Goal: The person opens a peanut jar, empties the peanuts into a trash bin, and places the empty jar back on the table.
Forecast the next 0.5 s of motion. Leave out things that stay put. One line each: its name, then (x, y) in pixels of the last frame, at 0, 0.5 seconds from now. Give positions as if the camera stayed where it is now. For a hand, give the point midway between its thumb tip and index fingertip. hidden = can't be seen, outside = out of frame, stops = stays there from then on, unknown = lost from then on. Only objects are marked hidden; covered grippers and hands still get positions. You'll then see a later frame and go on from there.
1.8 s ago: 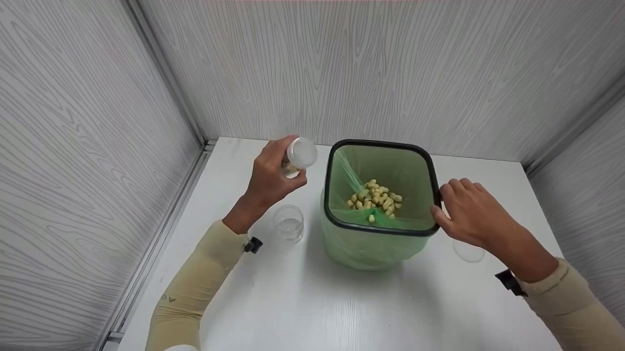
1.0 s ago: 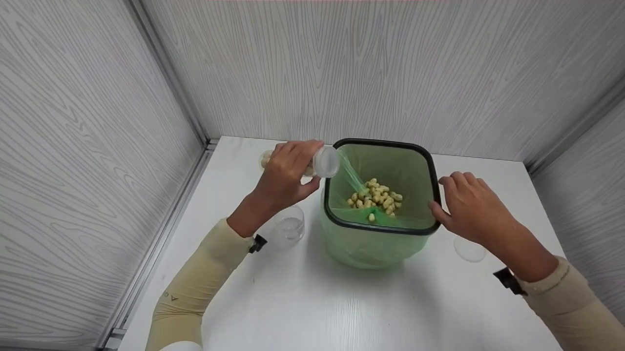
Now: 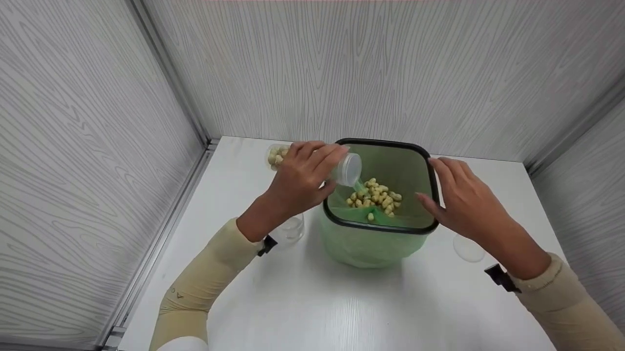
small translucent screw lid: (350, 170) (362, 173)
right hand: (421, 175) (408, 177)

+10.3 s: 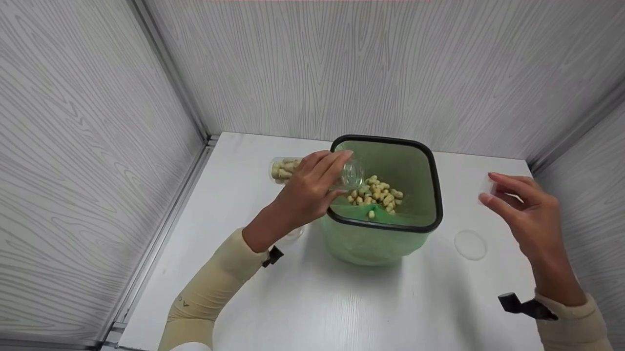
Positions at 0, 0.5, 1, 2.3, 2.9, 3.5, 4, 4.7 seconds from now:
tall clear plastic peanut jar: (316, 174) (313, 175) (313, 177) (305, 179) stops
small translucent screw lid: (489, 188) (504, 198) (512, 207) (509, 232) (504, 243) (498, 250) stops
left hand: (344, 169) (337, 173) (334, 174) (327, 173) stops
right hand: (483, 183) (498, 192) (504, 200) (498, 223) (492, 234) (487, 240) (487, 243) (486, 245)

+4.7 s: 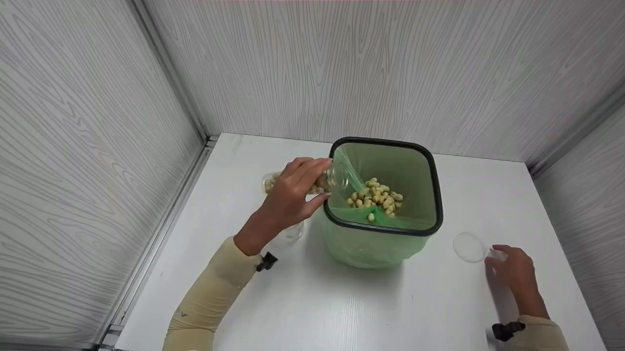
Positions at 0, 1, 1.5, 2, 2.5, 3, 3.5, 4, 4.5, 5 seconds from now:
right hand: (486, 248) (493, 232) (489, 223) (482, 212) (473, 205) (468, 201) (463, 196) (450, 191) (436, 189) (439, 191)

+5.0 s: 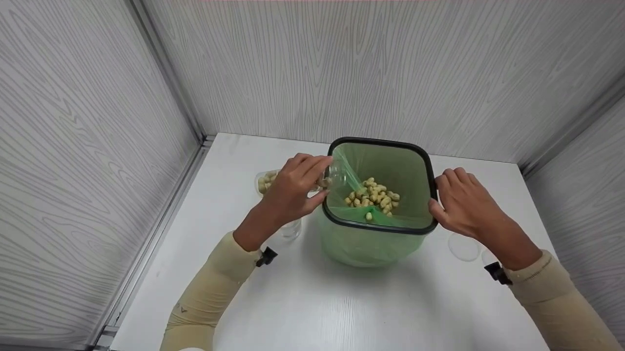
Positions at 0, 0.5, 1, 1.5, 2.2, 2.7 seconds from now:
tall clear plastic peanut jar: (301, 179) (301, 178) (303, 171) (305, 162) (307, 156) (307, 154)
left hand: (326, 170) (329, 172) (331, 168) (335, 160) (339, 158) (340, 158)

